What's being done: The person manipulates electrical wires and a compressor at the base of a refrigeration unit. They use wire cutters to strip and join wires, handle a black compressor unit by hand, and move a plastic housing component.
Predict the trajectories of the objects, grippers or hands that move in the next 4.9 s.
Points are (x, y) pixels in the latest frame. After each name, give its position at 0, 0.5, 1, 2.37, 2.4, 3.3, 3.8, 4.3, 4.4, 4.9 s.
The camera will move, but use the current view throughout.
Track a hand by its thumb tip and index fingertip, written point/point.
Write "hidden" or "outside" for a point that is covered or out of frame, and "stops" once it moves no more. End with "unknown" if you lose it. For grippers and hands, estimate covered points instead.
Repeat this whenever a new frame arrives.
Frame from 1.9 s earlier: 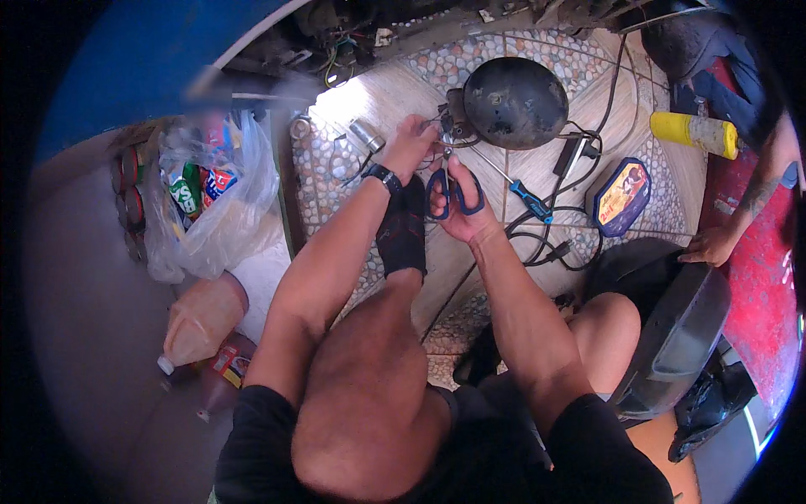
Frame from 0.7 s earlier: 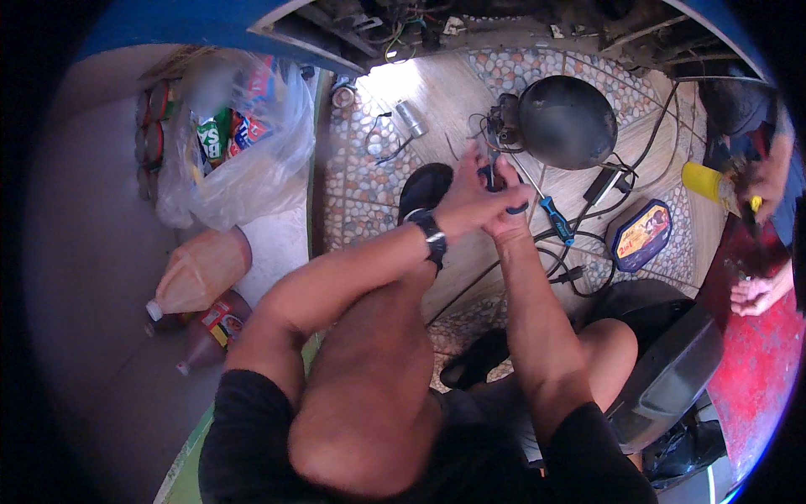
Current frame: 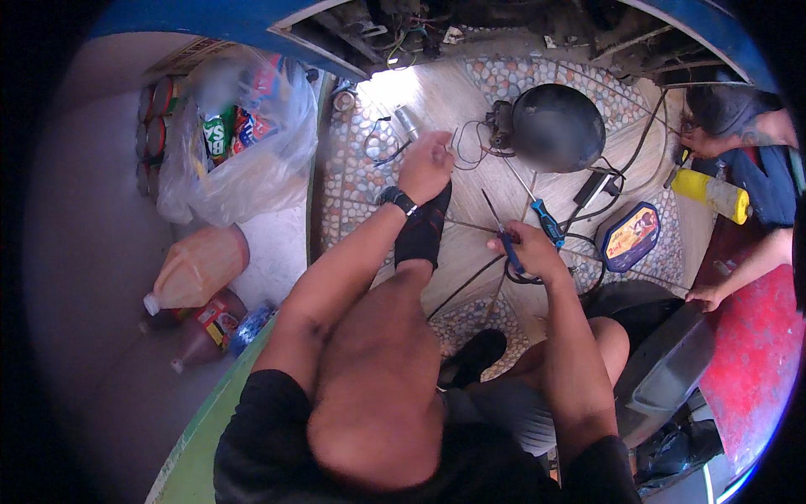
blue-handled scissors: (506, 239) (526, 222) (498, 160) (548, 236) (550, 236) (515, 237) (521, 243) (491, 230) (493, 229) (498, 225)
left hand: (453, 149)/(448, 141) (458, 139)/(471, 146) (452, 136)/(458, 143) (484, 170)/(490, 165) (484, 171)/(491, 166) (455, 175)/(462, 173) (464, 172)/(463, 162) (447, 140)/(437, 136) (443, 137)/(434, 138) (439, 50)/(419, 44)
right hand: (491, 241)/(505, 241) (504, 229)/(517, 231) (484, 183)/(480, 157) (483, 235)/(514, 199) (483, 236)/(514, 199) (480, 239)/(502, 215) (497, 249)/(514, 235) (489, 251)/(499, 224) (491, 250)/(500, 220) (497, 248)/(505, 221)

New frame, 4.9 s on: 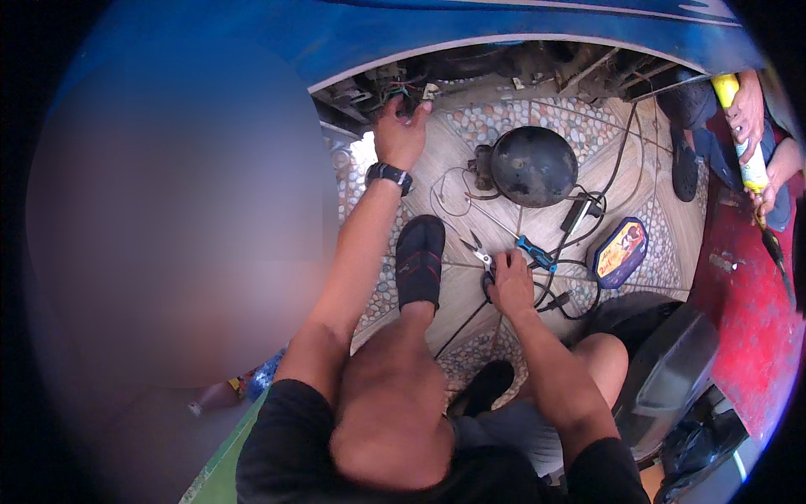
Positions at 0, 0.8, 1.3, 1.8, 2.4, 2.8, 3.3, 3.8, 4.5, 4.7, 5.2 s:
thin compressor lead wires: (448, 189) (448, 189) (448, 189) (448, 189) (448, 189) (453, 172) (440, 149) (447, 140) (422, 114) stops
left hand: (420, 105)/(402, 101) (402, 116)/(407, 103) (427, 97)/(425, 93) (420, 104)/(417, 103) (420, 106)/(418, 97) (417, 108)/(414, 99) (403, 108)/(404, 100) (406, 108)/(404, 99) (396, 114)/(401, 100) (399, 113)/(403, 100) (413, 120)/(406, 106)
right hand: (494, 283)/(499, 257) (491, 287)/(497, 263) (489, 242)/(497, 237) (447, 209)/(449, 202) (461, 238)/(460, 227) (427, 195)/(433, 190) (436, 140)/(445, 143) (442, 105)/(442, 108) (422, 104)/(426, 101) (418, 105)/(421, 102) (419, 105)/(419, 106)

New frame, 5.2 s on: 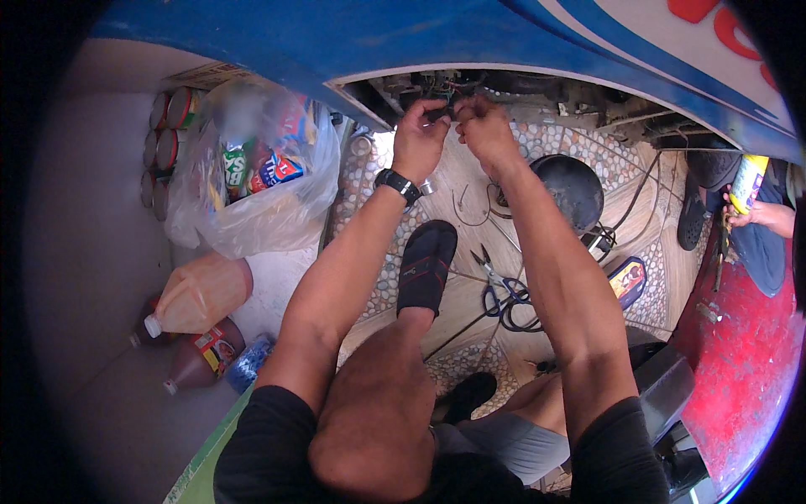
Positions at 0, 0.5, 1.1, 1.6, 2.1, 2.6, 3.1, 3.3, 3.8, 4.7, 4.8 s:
thin compressor lead wires: (458, 121) (450, 116) (449, 119) (458, 119) (461, 118) (442, 130) (451, 135) (451, 144) (455, 156) (466, 167) (466, 167)
right hand: (458, 107)/(457, 108) (441, 104)/(445, 105) (453, 111)/(453, 109) (464, 113)/(462, 114) (468, 112)/(468, 110) (441, 118)/(444, 117) (454, 117)/(461, 104) (452, 120)/(457, 105) (453, 112)/(454, 104) (460, 246)/(464, 233) (474, 249)/(481, 230)

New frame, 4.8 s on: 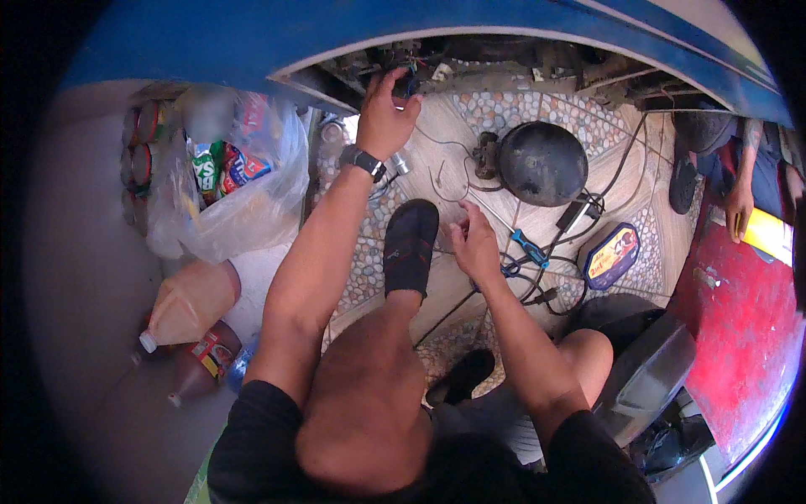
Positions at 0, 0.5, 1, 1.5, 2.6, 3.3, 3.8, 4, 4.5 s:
thin compressor lead wires: (441, 144) (441, 168) (444, 174) (448, 122) (446, 119) (451, 125) stops
black relay connector with wiring: (405, 84) (405, 80) (405, 80) (424, 82) (422, 79) (428, 81) stops
left hand: (420, 100)/(406, 75) (403, 123)/(397, 101) (447, 95)/(427, 76) (435, 83)/(434, 74) (427, 78)/(423, 75) (432, 93)/(432, 86) (423, 92)/(431, 81) (421, 89)/(429, 79) (431, 82)/(435, 76)
right hand: (456, 227)/(461, 206) (427, 200)/(435, 184) (441, 205)/(450, 196) (460, 80)/(453, 66) (448, 71)/(441, 68) (448, 89)/(443, 75) (436, 82)/(441, 73) (436, 81)/(441, 72) (443, 77)/(441, 80)

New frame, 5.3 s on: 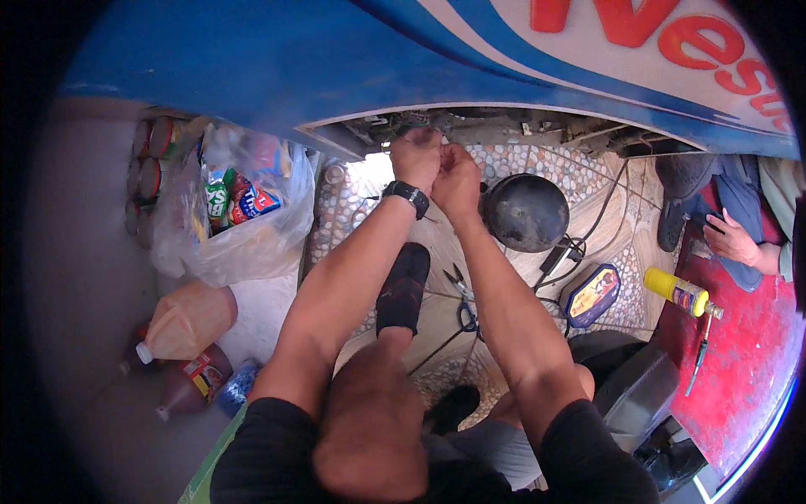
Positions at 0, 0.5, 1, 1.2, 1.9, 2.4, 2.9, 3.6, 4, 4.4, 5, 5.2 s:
thin compressor lead wires: (438, 170) (435, 172) (441, 192) stops
black relay connector with wiring: (423, 134) (411, 135) stops
white power strip: (558, 257) (558, 257) (558, 257) (558, 257) (558, 257) (564, 253) (564, 271) (562, 276) (563, 273) (566, 275) stops
black power plug with cord: hidden hidden (532, 335) (532, 335) (529, 333) (520, 331) (528, 326) (545, 305) (535, 293) (532, 290) (539, 293) (543, 295)
left hand: (436, 129)/(432, 131) (425, 146)/(427, 140) (398, 214)/(402, 215) (417, 247)/(418, 248) (500, 305)/(512, 283) (557, 252)/(549, 221) (556, 263)/(555, 251) (555, 268)/(555, 251) (555, 270)/(554, 248) (557, 273)/(558, 247) (562, 277)/(564, 253) (561, 278)/(562, 252)
right hand: (437, 162)/(440, 155) (431, 171)/(438, 154) (450, 352)/(446, 331) (552, 351)/(554, 339) (553, 358)/(554, 341) (550, 320)/(558, 315) (527, 324)/(539, 328) (551, 317)/(558, 304) (551, 303)/(548, 298) (547, 297)/(544, 295) stops

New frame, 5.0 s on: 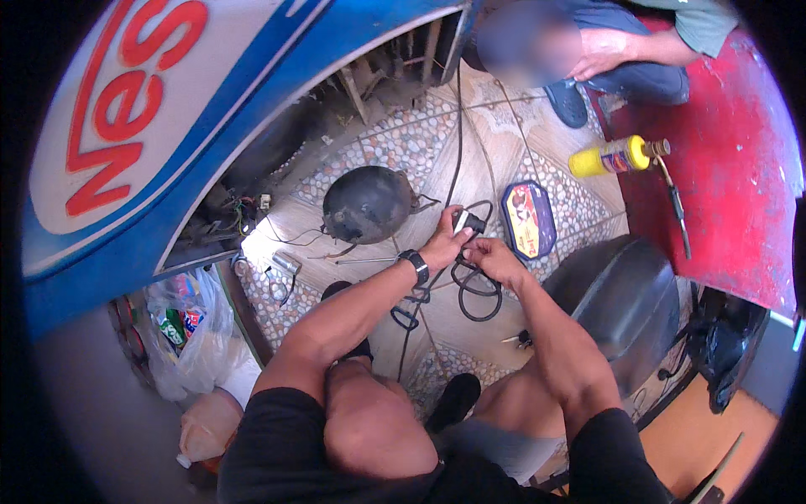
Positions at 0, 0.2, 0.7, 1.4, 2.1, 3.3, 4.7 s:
left hand: (470, 230)/(461, 206) (474, 230)/(462, 206) (432, 288)/(431, 283) (342, 267)/(329, 247) (450, 406)/(447, 397) (443, 434)/(454, 422) (463, 422)/(476, 414)
right hand: (465, 254)/(464, 256) (466, 254)/(467, 252) (481, 265)/(485, 254) (451, 239)/(456, 225) (451, 190)/(444, 184) (457, 194)/(444, 191) (446, 196)/(435, 191)

